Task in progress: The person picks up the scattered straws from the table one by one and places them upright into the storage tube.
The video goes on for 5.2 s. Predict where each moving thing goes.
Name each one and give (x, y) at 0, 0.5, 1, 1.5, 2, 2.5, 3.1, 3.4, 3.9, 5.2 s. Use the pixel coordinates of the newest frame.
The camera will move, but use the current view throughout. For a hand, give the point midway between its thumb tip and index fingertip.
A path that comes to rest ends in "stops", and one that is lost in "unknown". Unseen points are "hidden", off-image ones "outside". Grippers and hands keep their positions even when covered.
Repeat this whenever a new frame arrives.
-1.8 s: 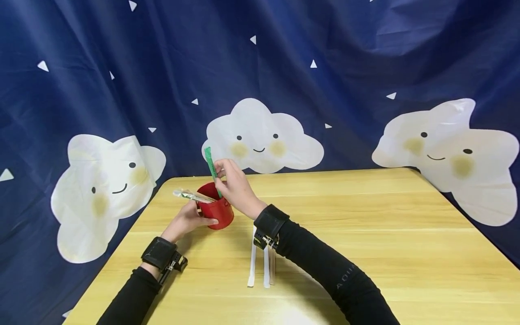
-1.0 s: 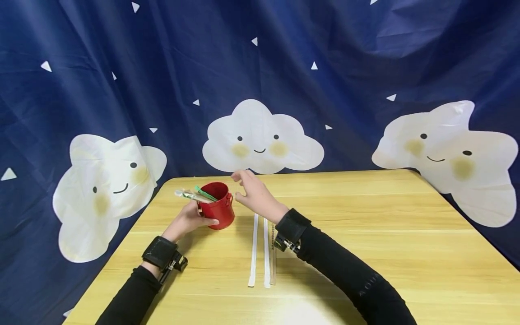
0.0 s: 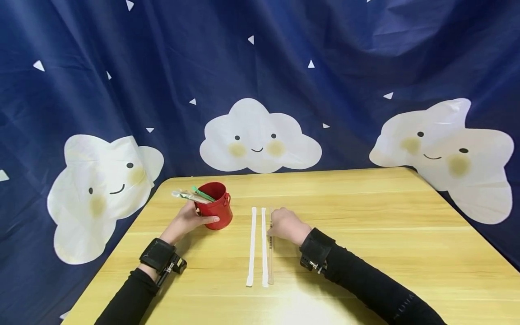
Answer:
brown paper-wrapped straw: (271, 246) (281, 244) (282, 244) (283, 241) (271, 219) (253, 190) (235, 175) (227, 169) (216, 165) (202, 195)
right hand: (272, 233) (275, 233) (275, 231) (276, 229) (267, 209) (253, 185) (237, 175) (229, 170) (218, 167) (235, 200)

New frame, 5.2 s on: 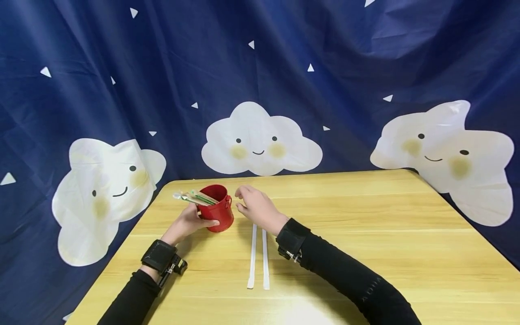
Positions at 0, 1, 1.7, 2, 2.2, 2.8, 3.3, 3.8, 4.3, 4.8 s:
white paper-wrapped straw: (265, 249) (274, 248) (285, 242) (284, 237) (279, 228) (255, 204) (242, 189) (234, 180) (226, 177) (220, 181)
right hand: (236, 201) (270, 238) (279, 235) (278, 230) (275, 224) (253, 199) (243, 188) (233, 177) (226, 179) (220, 179)

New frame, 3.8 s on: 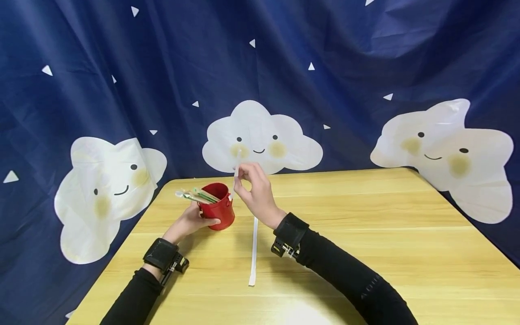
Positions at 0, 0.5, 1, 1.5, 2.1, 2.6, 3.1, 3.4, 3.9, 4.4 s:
white paper-wrapped straw: (236, 178) (227, 175) (222, 179) (218, 181) (217, 185) (204, 194) (200, 196) stops
right hand: (235, 176) (227, 177) (221, 177) (217, 182) (216, 186) (210, 187) (243, 203) (258, 226) (257, 234) (251, 231)

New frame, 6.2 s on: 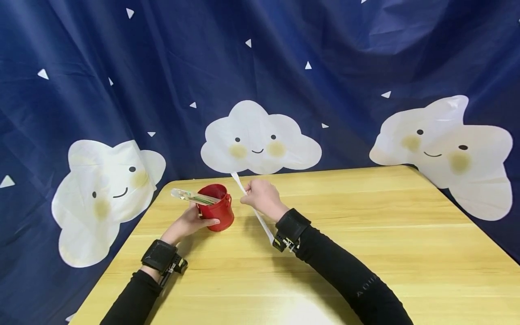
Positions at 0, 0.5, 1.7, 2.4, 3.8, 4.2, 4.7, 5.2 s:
white paper-wrapped straw: (254, 210) (245, 196) (234, 177) (220, 180) (203, 196) stops
right hand: (244, 198) (238, 188) (234, 170) (220, 178) (209, 194) (216, 200) (254, 218) (303, 212)

